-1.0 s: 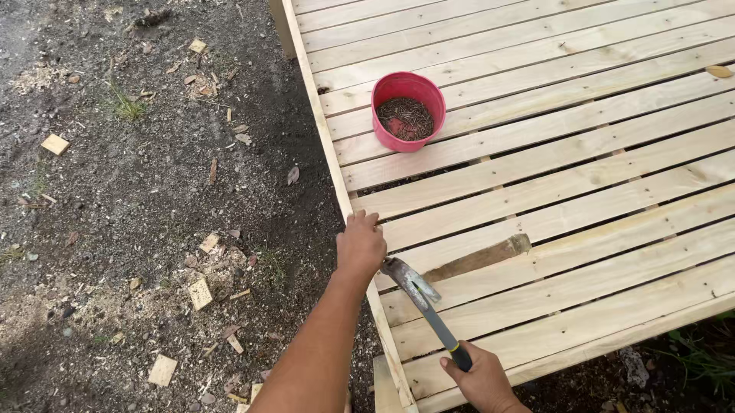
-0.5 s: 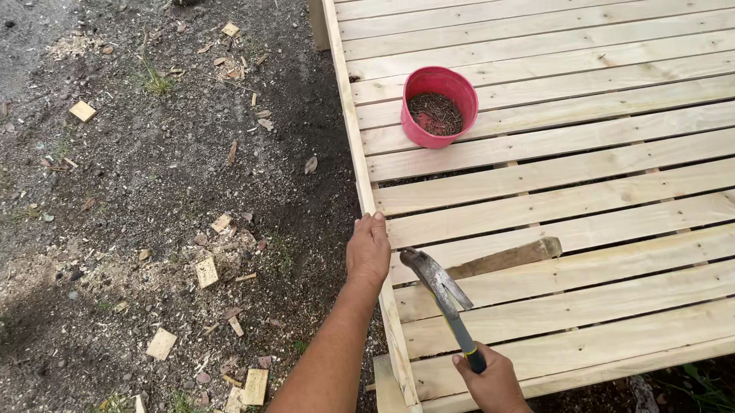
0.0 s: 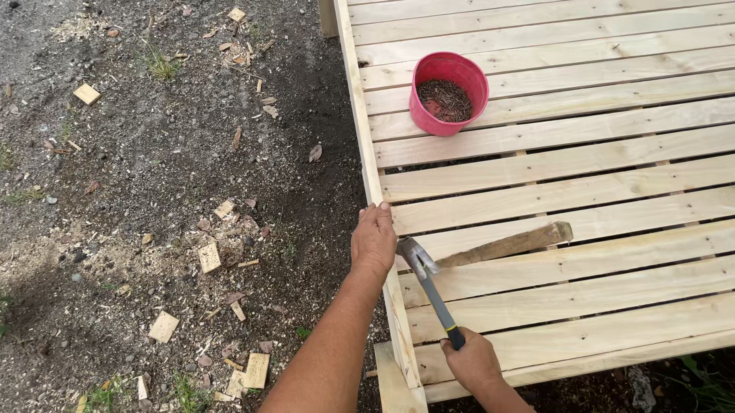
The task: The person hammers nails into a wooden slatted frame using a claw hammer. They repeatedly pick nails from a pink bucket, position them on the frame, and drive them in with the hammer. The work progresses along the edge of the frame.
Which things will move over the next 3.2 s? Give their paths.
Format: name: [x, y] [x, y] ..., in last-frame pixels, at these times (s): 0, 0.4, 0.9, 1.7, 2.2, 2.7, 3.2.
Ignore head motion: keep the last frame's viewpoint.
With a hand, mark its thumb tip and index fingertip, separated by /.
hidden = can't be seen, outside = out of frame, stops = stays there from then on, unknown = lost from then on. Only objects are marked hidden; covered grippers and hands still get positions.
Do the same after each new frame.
claw hammer with grey and yellow handle: [436, 301] [451, 295] [440, 288] [452, 320] [502, 335] [508, 340] [493, 325]
tapered wooden wedge stick: [505, 245] [505, 245] [505, 245] [505, 245] [468, 248] [484, 255] hidden
left hand: [383, 203]/[382, 206] [393, 208]/[394, 211] [390, 204]/[388, 207] [463, 194]/[458, 197] [529, 250]/[542, 223] [537, 256]/[547, 242] [460, 276]/[473, 243]
right hand: [440, 333]/[448, 337] [442, 331]/[451, 336] [439, 328]/[449, 333] [458, 367]/[471, 374] [504, 382]/[520, 395] [529, 368]/[529, 365] [515, 373]/[520, 377]

